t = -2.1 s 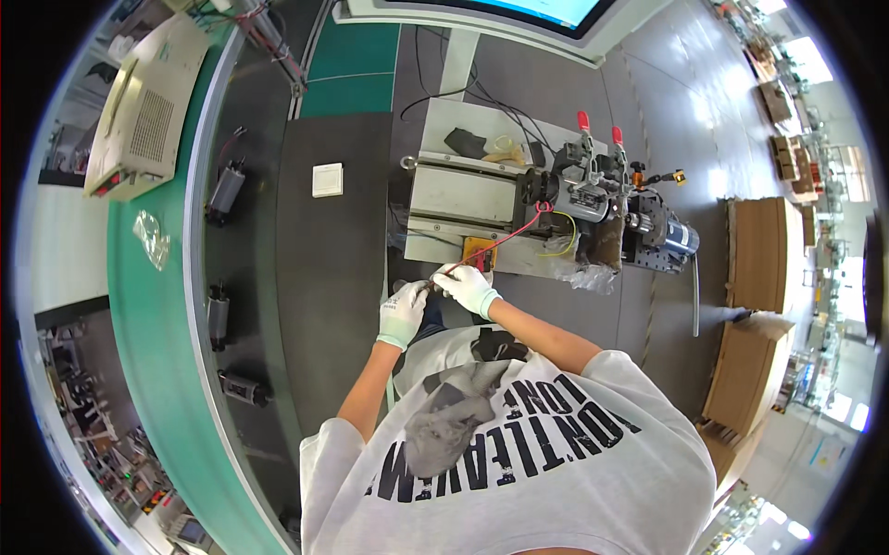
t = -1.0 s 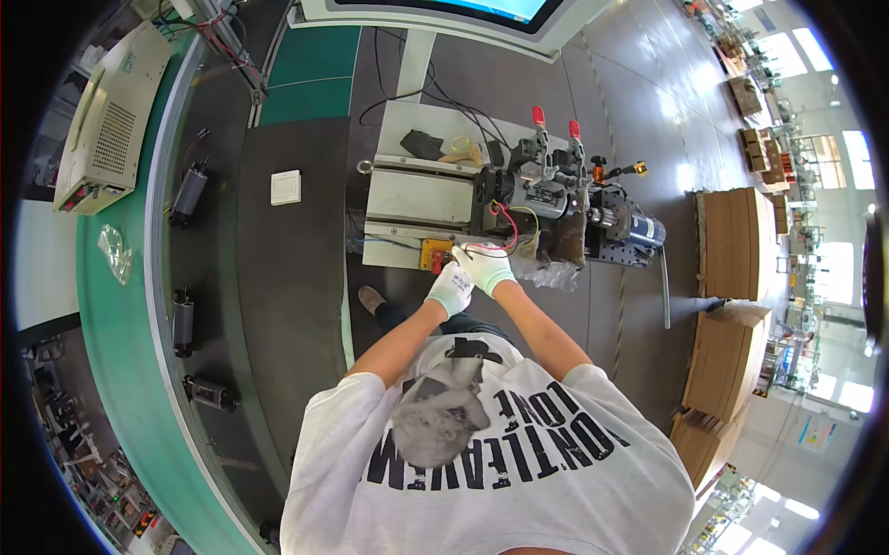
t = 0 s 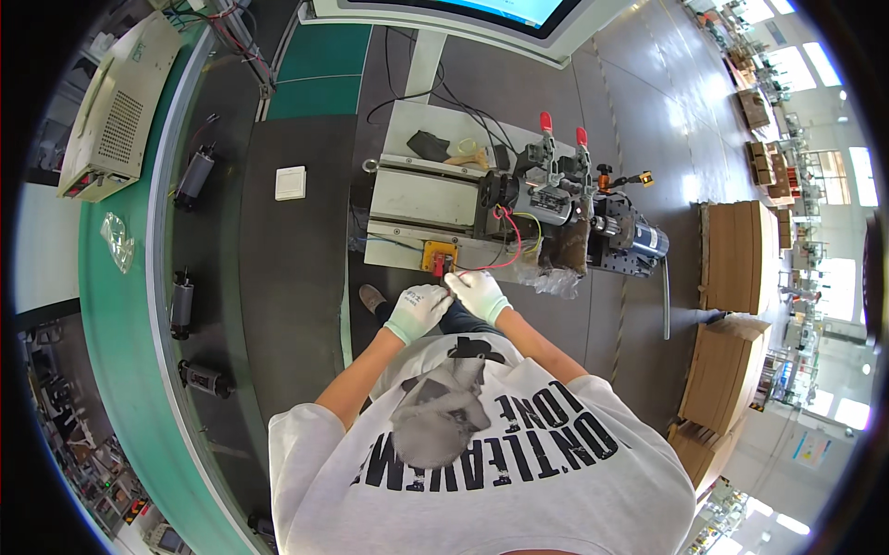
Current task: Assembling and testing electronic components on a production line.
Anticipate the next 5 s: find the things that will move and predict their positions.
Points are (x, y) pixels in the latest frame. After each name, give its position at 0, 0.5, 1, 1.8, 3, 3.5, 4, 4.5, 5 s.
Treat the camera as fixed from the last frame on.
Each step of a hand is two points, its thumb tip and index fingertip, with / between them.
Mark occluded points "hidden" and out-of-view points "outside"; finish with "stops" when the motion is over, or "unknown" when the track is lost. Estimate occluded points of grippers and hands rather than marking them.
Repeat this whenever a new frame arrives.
cylindrical motor with wire leads: (204, 379) (204, 379) (204, 379) (204, 379) (204, 379) (206, 354) (281, 390) (276, 380) hidden
left hand: (446, 296)/(444, 294) (425, 247)/(422, 240) (428, 247)/(428, 240) (318, 202)/(299, 180) (226, 356)/(229, 368) (213, 327)/(215, 347) (280, 359)/(282, 378) (304, 342)/(289, 341) (305, 242)/(293, 231)
right hand: (449, 275)/(454, 291) (447, 255)/(452, 258) (451, 249)/(456, 259) (523, 390)/(524, 397) (493, 348)/(498, 340) (520, 414)/(524, 415) (509, 360)/(513, 355) (488, 301)/(490, 296) (505, 317)/(507, 320)

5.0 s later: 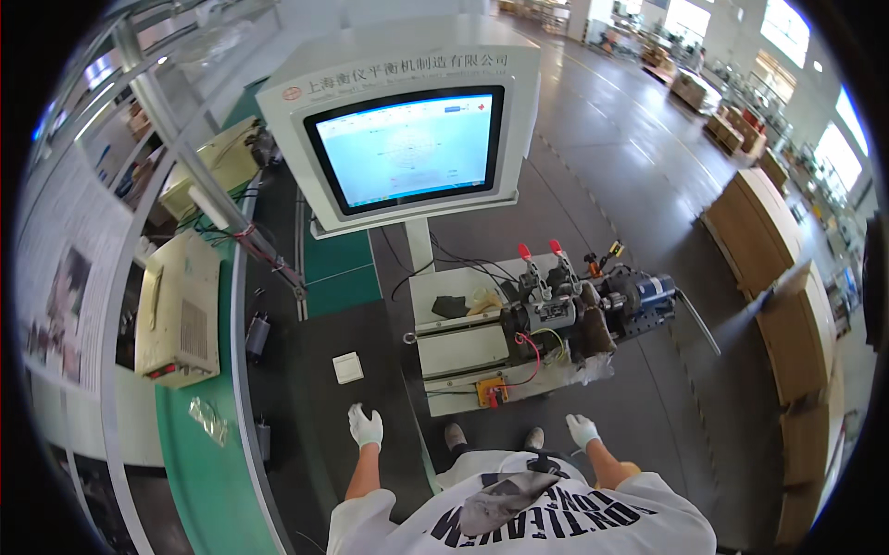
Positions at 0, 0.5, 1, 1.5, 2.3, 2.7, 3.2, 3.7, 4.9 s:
long metal drill feed lever: (700, 322) (700, 322) (700, 322) (700, 322) (700, 322) (700, 322) (687, 318) (679, 334) (699, 322)
left hand: (373, 412)/(360, 405) (367, 385)/(349, 371) (363, 372)/(350, 363) (381, 360)/(370, 354) (487, 308)/(478, 314) (460, 311)/(454, 316) (426, 312)/(425, 319) (445, 315)/(439, 324) (465, 314)/(463, 316)
right hand: (567, 417)/(571, 418) (579, 482)/(584, 484) (577, 445)/(586, 441) (609, 439)/(616, 437) (588, 483)/(586, 490) (657, 396)/(660, 392) (691, 345)/(693, 346) (675, 368)/(677, 376) (677, 342)/(692, 333)

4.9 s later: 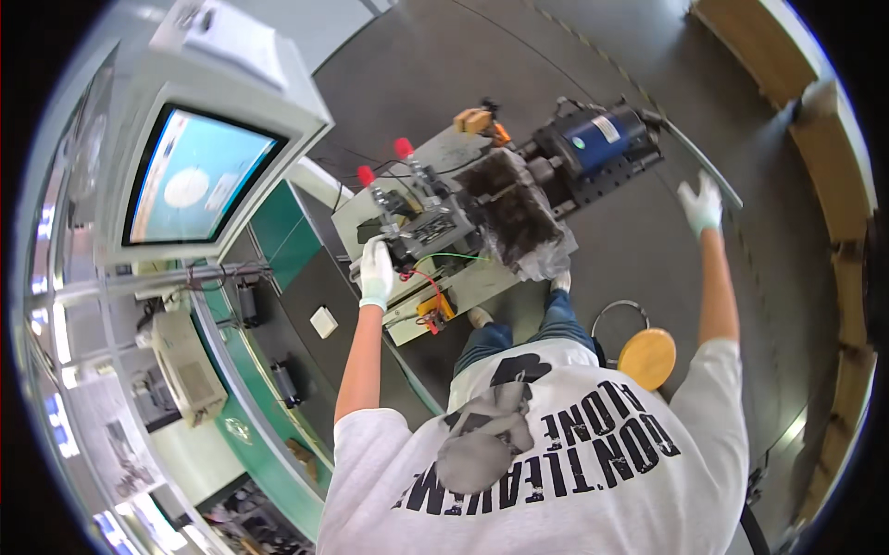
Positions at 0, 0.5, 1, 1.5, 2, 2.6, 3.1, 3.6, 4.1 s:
cylindrical motor with wire leads: hidden hidden hidden (411, 450) (413, 453) (395, 448) (383, 466) stops
left hand: (375, 246)/(379, 243) (348, 319)/(326, 316) (362, 344)/(345, 339) (452, 471)/(437, 473) (420, 454)/(403, 438) (404, 438)/(387, 447) (381, 358)/(394, 355) (378, 416)/(385, 400) (385, 401)/(398, 390)
right hand: (678, 187)/(698, 172) (639, 417)/(655, 416) (600, 327)/(609, 321) (543, 312)/(548, 307) (570, 341)/(578, 331) (607, 393)/(610, 376) (384, 402)/(374, 384) unknown

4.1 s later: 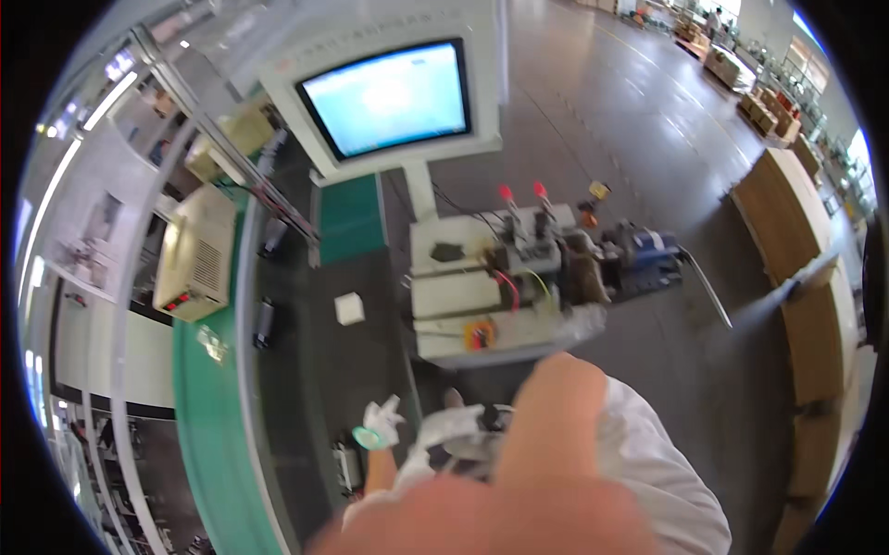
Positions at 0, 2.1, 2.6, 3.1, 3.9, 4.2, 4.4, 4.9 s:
left hand: (373, 404)/(392, 399) (396, 383)/(403, 376) (388, 355)/(394, 352) (376, 325)/(384, 315) (396, 303)/(391, 316) (370, 306)/(361, 298) (417, 318)/(413, 319) (513, 358)/(507, 358)

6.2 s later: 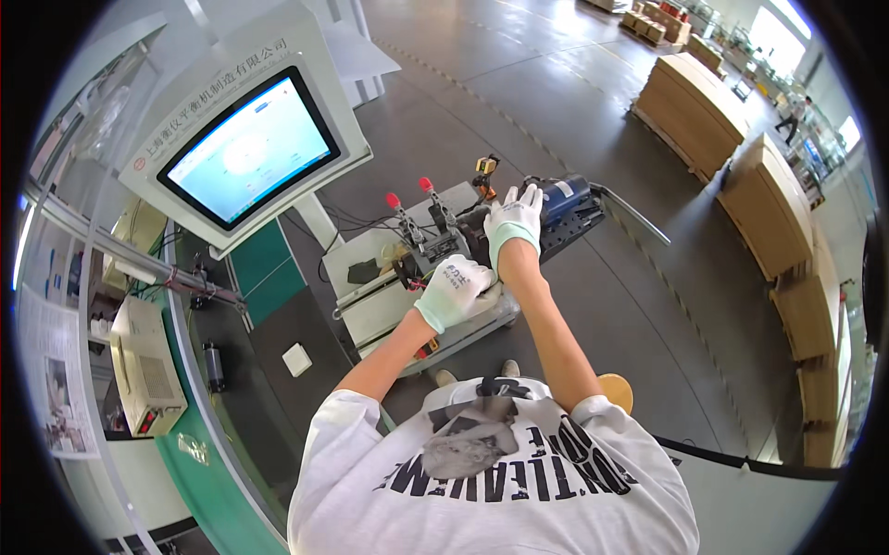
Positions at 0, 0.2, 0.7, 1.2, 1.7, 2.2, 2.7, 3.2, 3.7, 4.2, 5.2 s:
left hand: (496, 288)/(485, 290) (523, 287)/(512, 287) (597, 310)/(585, 312) (571, 325)/(562, 328) (362, 265)/(362, 270) (342, 284)/(347, 292) (356, 278)/(363, 280) (354, 277)/(362, 281) (342, 281)/(353, 282) (394, 252)/(389, 270) (389, 355)/(384, 341)
right hand: (503, 214)/(509, 194) (536, 210)/(545, 192) (609, 259)/(626, 259) (599, 237)/(584, 230) (623, 228)/(627, 222) (644, 242)/(649, 245) (634, 263)/(641, 273) (630, 265)/(636, 276) (640, 240)/(649, 243) (567, 270)/(567, 270) (439, 367)/(448, 364)

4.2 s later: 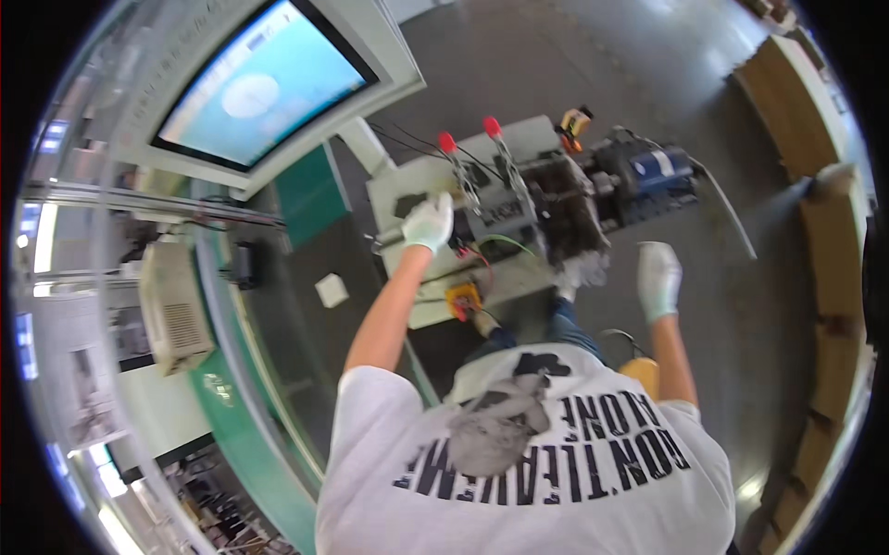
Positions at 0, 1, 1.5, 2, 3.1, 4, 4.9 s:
cylindrical motor with wire leads: (497, 216) (497, 216) (497, 216) (497, 216) (480, 248) (311, 352) hidden
cylindrical motor with wire leads: hidden hidden (370, 434) (370, 434) hidden (367, 420) (388, 429)
left hand: (452, 194)/(444, 210) (427, 310)/(425, 294) (423, 310)/(416, 294) (394, 346)/(395, 337) (489, 270)/(471, 225) (343, 415)/(334, 413) (402, 452)/(391, 445)
right hand: (643, 259)/(644, 258) (478, 333)/(489, 328) (477, 119)/(479, 113) (531, 170)/(545, 170) (587, 239)/(590, 241) (371, 386)/(376, 382) (365, 411)/(375, 398)

